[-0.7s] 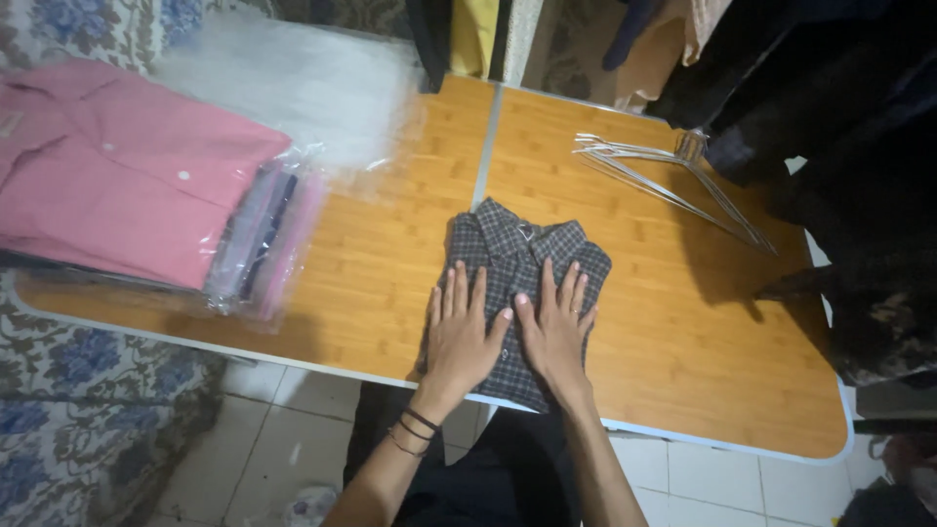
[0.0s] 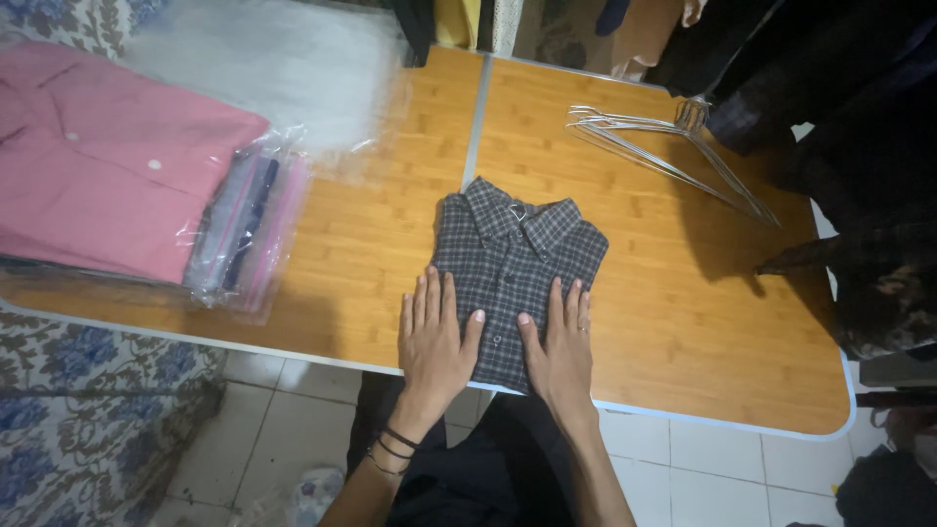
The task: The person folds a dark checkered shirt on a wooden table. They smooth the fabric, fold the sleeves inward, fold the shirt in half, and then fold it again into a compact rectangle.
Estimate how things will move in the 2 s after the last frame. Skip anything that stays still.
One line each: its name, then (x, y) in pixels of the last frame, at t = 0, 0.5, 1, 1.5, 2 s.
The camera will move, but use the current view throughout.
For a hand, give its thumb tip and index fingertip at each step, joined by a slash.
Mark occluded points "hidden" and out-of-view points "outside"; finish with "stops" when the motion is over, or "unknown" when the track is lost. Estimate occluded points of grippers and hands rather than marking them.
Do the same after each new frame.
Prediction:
dark checkered shirt: (512, 290) (512, 292) (522, 260) (519, 241) (517, 237)
left hand: (479, 313)/(443, 274) (480, 314)/(442, 275) (492, 273)/(456, 240) (470, 250)/(447, 220) (346, 178)/(336, 155)
right hand: (523, 317)/(561, 283) (521, 317)/(560, 283) (527, 281)/(567, 248) (493, 253)/(518, 219) (377, 168)/(382, 147)

